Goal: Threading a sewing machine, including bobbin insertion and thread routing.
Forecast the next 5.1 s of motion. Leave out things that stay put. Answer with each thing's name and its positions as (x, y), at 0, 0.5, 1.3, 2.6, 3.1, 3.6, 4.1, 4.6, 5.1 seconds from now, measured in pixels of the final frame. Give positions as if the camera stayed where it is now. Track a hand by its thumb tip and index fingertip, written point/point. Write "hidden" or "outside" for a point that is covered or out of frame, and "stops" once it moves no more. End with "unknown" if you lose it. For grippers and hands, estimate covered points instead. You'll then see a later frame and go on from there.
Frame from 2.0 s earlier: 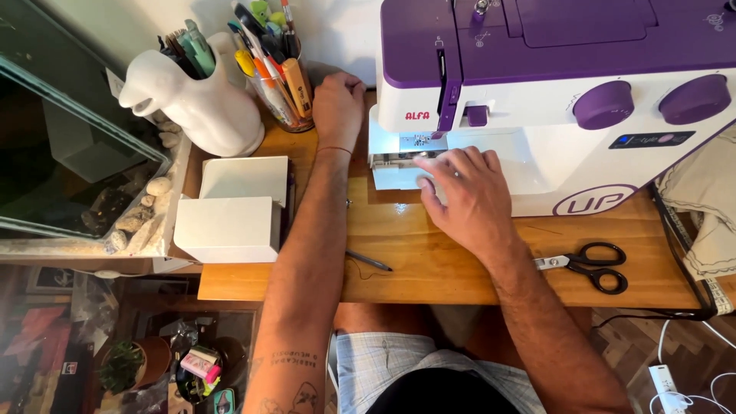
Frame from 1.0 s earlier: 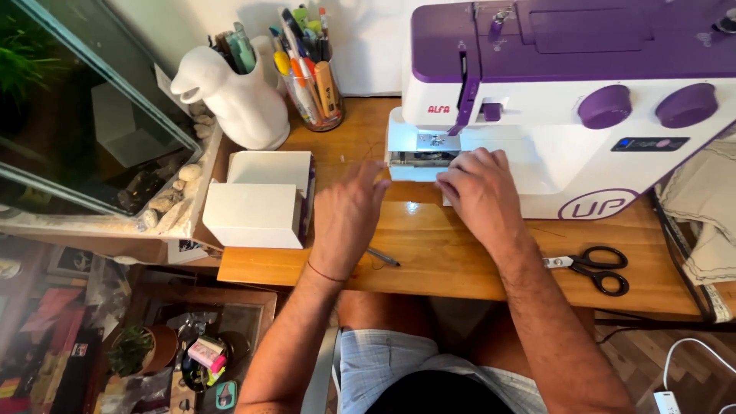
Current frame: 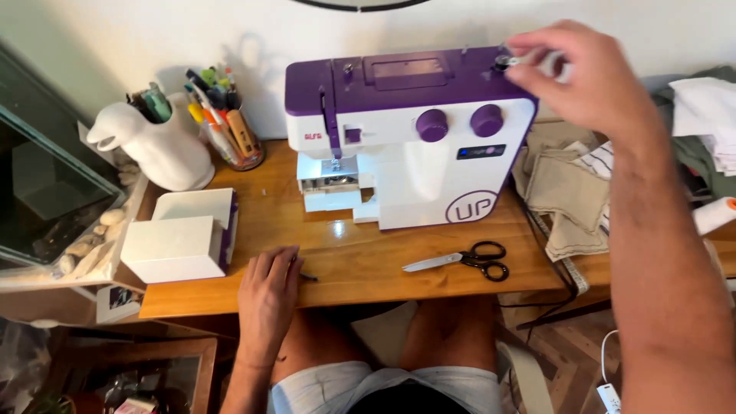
metal bobbin case: (293, 253) (310, 290) (404, 404) outside outside (419, 407) (422, 390) (423, 376) (413, 387)
bobbin with black thread: (503, 62) (513, 24) (419, 395) (416, 402) hidden hidden hidden hidden hidden
left hand: (297, 258)/(295, 250) (314, 293)/(312, 280) outside outside outside outside outside outside (389, 403)/(383, 407)
right hand: (520, 68)/(515, 42) (516, 42)/(504, 38) outside outside outside/(410, 409) outside/(418, 400) (431, 404)/(427, 384) (430, 390)/(429, 370) (425, 400)/(425, 385)

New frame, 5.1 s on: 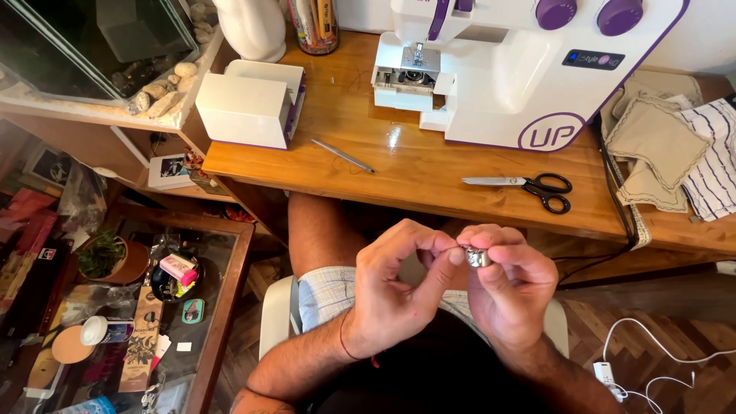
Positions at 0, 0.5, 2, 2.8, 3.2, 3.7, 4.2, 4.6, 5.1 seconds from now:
metal bobbin case: (477, 256) (459, 263) (435, 226) (435, 246) (475, 259) (477, 254) (473, 247) (480, 209) (453, 190)
left hand: (462, 253)/(455, 255) (452, 248)/(449, 244) (440, 203)/(432, 194) (426, 205)/(435, 202) (425, 234)/(426, 235) (484, 298)/(489, 298) (481, 292)/(479, 293) (454, 299)/(454, 292) (440, 199)/(441, 183)
right hand: (489, 268)/(497, 250) (467, 280)/(478, 261) (433, 232)/(444, 214) (434, 251)/(441, 235) (472, 258)/(478, 247) (476, 268)/(486, 246) (473, 257)/(482, 238) (477, 217)/(487, 202) (454, 207)/(459, 183)

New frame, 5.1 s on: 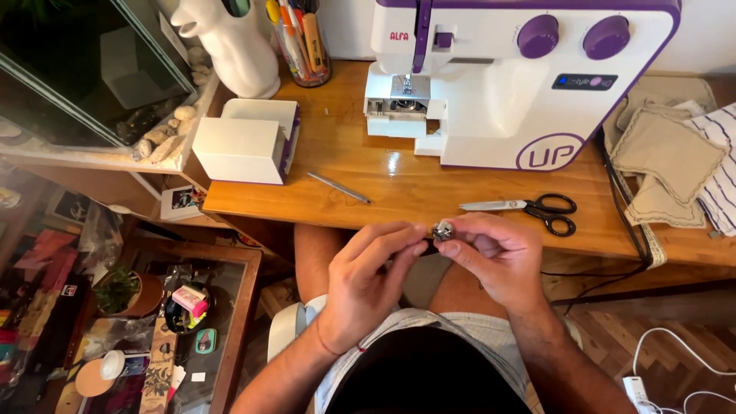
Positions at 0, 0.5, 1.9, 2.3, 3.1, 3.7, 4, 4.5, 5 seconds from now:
metal bobbin case: (443, 231) (432, 217) (394, 99) (399, 118) (404, 113) (400, 114) hidden hidden hidden
thin gray pen-like tool: (339, 187) (339, 187) (339, 187) (331, 189) (324, 221) (329, 217) stops
left hand: (425, 248)/(424, 233) (428, 225)/(423, 210) (398, 106)/(396, 106) (406, 122)/(403, 124) (405, 115)/(404, 115) (402, 114)/(397, 113) stops
right hand: (444, 249)/(448, 224) (439, 229)/(437, 212) (499, 176)/(487, 169) (497, 196)/(486, 190) (490, 202)/(480, 196) (469, 178)/(464, 165) (444, 121)/(438, 104) (431, 81)/(434, 93) (427, 80)/(422, 86)

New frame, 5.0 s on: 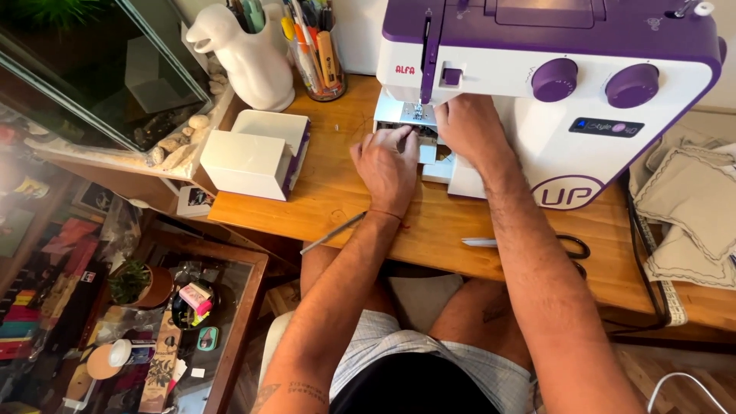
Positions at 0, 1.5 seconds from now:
right hand: (444, 102)/(439, 107) (443, 106)/(457, 125)

